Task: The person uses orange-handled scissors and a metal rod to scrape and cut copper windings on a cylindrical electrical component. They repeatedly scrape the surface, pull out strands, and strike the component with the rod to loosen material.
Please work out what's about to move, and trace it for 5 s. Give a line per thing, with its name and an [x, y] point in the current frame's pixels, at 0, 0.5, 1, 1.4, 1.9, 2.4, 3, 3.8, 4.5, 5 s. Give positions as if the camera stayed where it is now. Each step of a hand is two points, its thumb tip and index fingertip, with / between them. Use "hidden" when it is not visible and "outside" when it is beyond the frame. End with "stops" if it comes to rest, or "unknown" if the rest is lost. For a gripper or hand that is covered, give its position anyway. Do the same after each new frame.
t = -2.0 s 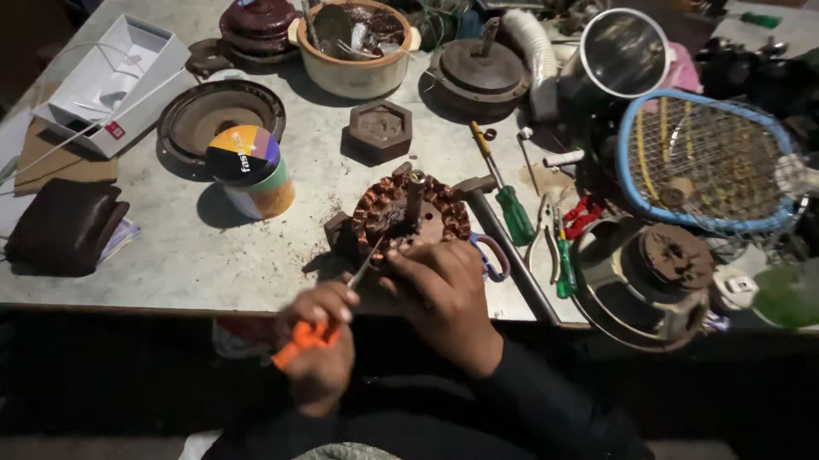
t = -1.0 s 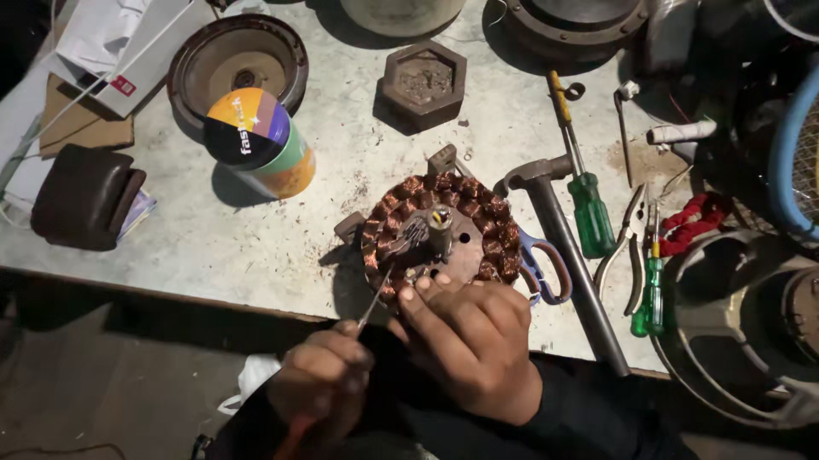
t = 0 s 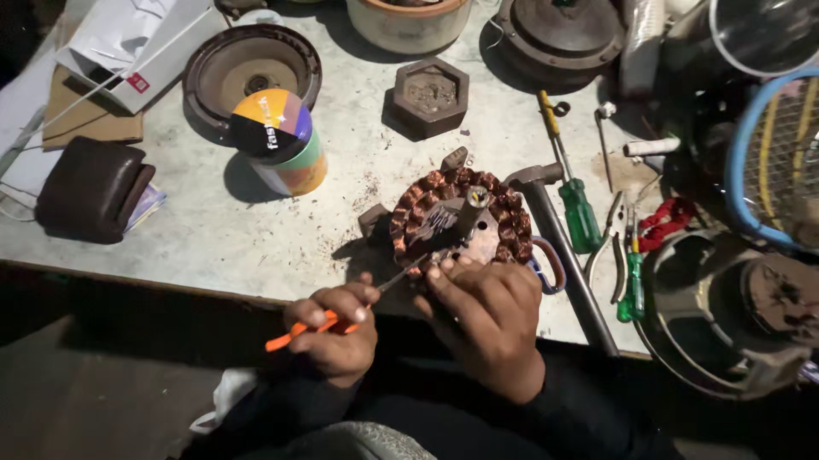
orange-handled scissors: [348, 310] [342, 321] [330, 355] [359, 369] [382, 353] [353, 336] [331, 274] [349, 308] [339, 307] [355, 320]
copper-wound motor stator: [459, 227] [454, 258] [451, 258] [458, 256] [462, 252] [463, 276] [468, 264] stops
left hand: [297, 347]/[323, 311] [294, 353]/[326, 305] [295, 384]/[345, 321] [325, 419]/[360, 348] [356, 422]/[374, 348] [304, 381]/[343, 317] [250, 273]/[308, 249] [296, 355]/[333, 267] [265, 345]/[321, 296] [290, 374]/[345, 310]
right hand: [421, 298]/[433, 273] [418, 320]/[428, 300] [419, 322]/[429, 301] [424, 321]/[432, 299] [425, 321]/[434, 297] [424, 341]/[431, 310] [449, 339]/[474, 297] [444, 334]/[473, 293] stops

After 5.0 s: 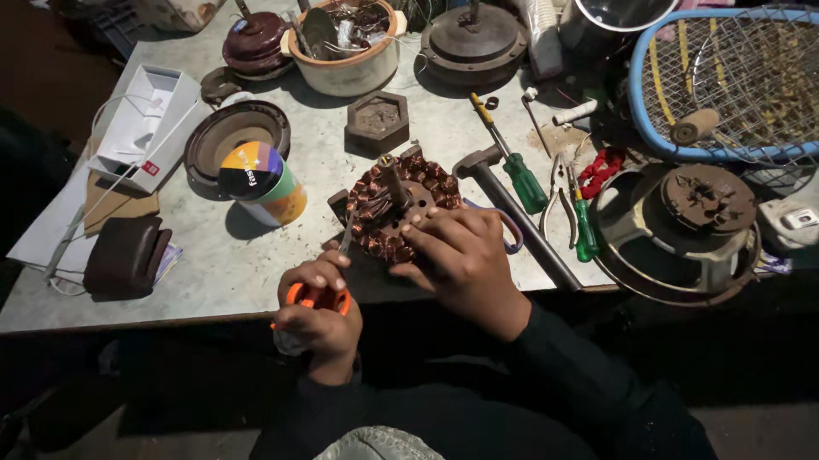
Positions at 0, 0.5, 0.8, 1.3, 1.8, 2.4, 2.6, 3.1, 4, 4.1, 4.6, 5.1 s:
orange-handled scissors: [328, 281] [314, 281] [312, 277] [301, 269] [305, 272] [298, 276] [303, 274] [299, 274] [303, 277] [304, 267] [305, 271] [306, 274]
claw hammer: [513, 215] [504, 206] [501, 203] [543, 170] [462, 200] [416, 236] [499, 166] [522, 128] [428, 228] [460, 173] [496, 133] [521, 136]
copper-wound motor stator: [403, 208] [386, 214] stops
left hand: [277, 325]/[321, 280] [253, 330]/[316, 263] [253, 319]/[303, 254] [237, 305]/[296, 262] [242, 303]/[303, 263] [236, 299]/[300, 266] [236, 296]/[302, 267] [228, 294]/[297, 267] [215, 339]/[283, 283] stops
right hand: [394, 270]/[407, 227] [512, 261]/[526, 221] [522, 251]/[519, 211] [535, 267]/[556, 210] [477, 318]/[468, 252] [458, 331]/[428, 270] [518, 315]/[516, 242] [513, 309]/[513, 239] [478, 320]/[451, 255] [504, 310]/[489, 243] [520, 296]/[515, 231] [523, 291]/[512, 224]

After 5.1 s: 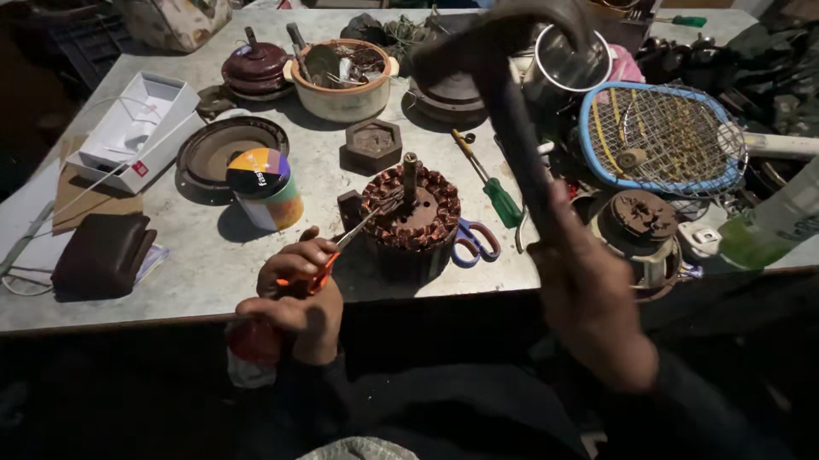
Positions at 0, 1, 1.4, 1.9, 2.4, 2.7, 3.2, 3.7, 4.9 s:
orange-handled scissors: [328, 259] [324, 257] [327, 254] [327, 258] [328, 261] [336, 261] [337, 272] [308, 264] [304, 264]
claw hammer: [522, 147] [498, 172] [493, 171] [435, 233] [444, 248] [444, 247] [446, 250] [461, 256] [495, 242]
left hand: [238, 313]/[310, 270] [252, 292]/[313, 275] [279, 279]/[314, 263] [311, 252]/[322, 242] [280, 262]/[302, 248] [295, 261]/[324, 245] [299, 277]/[324, 257] [300, 272]/[297, 258] [283, 266]/[282, 258]
right hand: [531, 258]/[532, 197] [510, 274]/[502, 215] [529, 267]/[533, 209] [477, 295]/[462, 245] [469, 311]/[464, 265] [470, 312]/[466, 265] [472, 312]/[468, 266] [483, 318]/[484, 274] [516, 302]/[516, 256]

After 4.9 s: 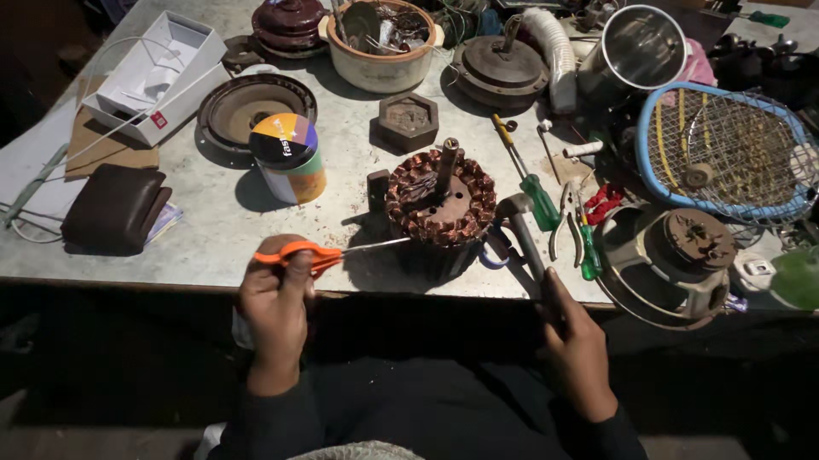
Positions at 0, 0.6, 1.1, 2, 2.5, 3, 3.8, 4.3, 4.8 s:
orange-handled scissors: [326, 254] [340, 269] [362, 266] [377, 273] [381, 292] [338, 270] [296, 277] [302, 283] [352, 263]
claw hammer: [530, 250] [526, 250] [530, 250] [530, 246] [530, 253] [509, 240] stops
left hand: [304, 255]/[304, 246] [331, 297]/[331, 263] [366, 305]/[362, 254] [375, 301]/[379, 251] [356, 323]/[382, 301] [379, 277]/[361, 261] [290, 286]/[270, 276] [301, 296]/[281, 284] [352, 274]/[331, 264]
right hand: [544, 317]/[551, 269] [541, 319]/[549, 270] [545, 320]/[552, 270] [537, 306]/[550, 263] [539, 307]/[552, 266] [534, 305]/[533, 253] [522, 262]/[532, 208] [436, 180]/[437, 171] [454, 186]/[441, 166]

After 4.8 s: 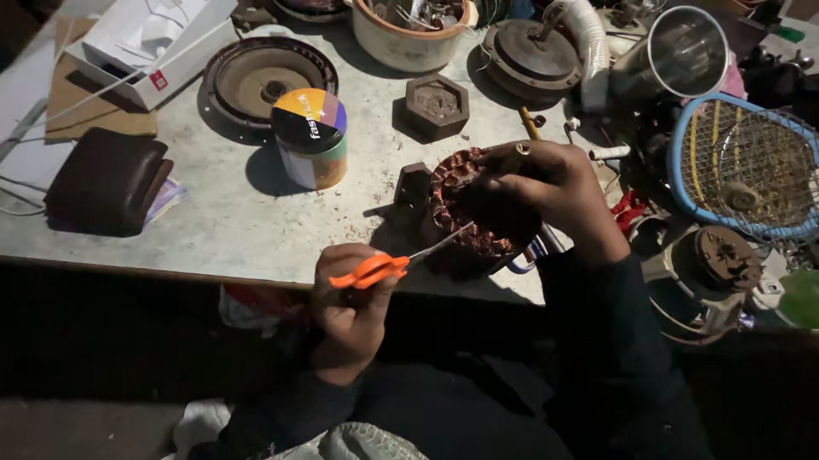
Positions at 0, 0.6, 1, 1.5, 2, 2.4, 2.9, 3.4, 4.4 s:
orange-handled scissors: [394, 264] [454, 292] [484, 296] [448, 291] [457, 282] [468, 288] [438, 286] [433, 284] [449, 274]
copper-wound motor stator: [481, 202] [484, 197] [482, 200] [484, 200] [483, 200] [482, 199] [483, 198] [490, 197] [495, 190]
left hand: [393, 276]/[371, 264] [460, 322]/[456, 312] [482, 319]/[503, 314] [445, 313]/[451, 298] [451, 290]/[469, 299] [464, 308]/[479, 302] [447, 301]/[439, 287] [437, 298]/[411, 275] [434, 323]/[424, 271]

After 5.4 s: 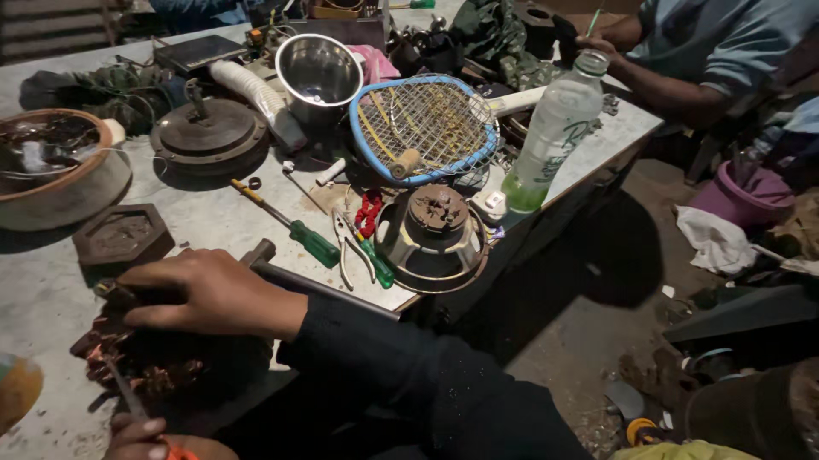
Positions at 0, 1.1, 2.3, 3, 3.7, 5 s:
orange-handled scissors: [156, 432] outside outside outside outside outside
claw hammer: [322, 289] [316, 268] [314, 222] [254, 284] [305, 142] [239, 240]
copper-wound motor stator: [156, 340] [159, 321] stops
left hand: [136, 426]/[132, 428] outside outside/[113, 458] outside/[118, 453] outside outside
right hand: [135, 321]/[128, 283] [326, 305]/[323, 275] [360, 345]/[334, 283] [335, 361]/[279, 318] [352, 327]/[319, 221] [342, 331]/[277, 291]

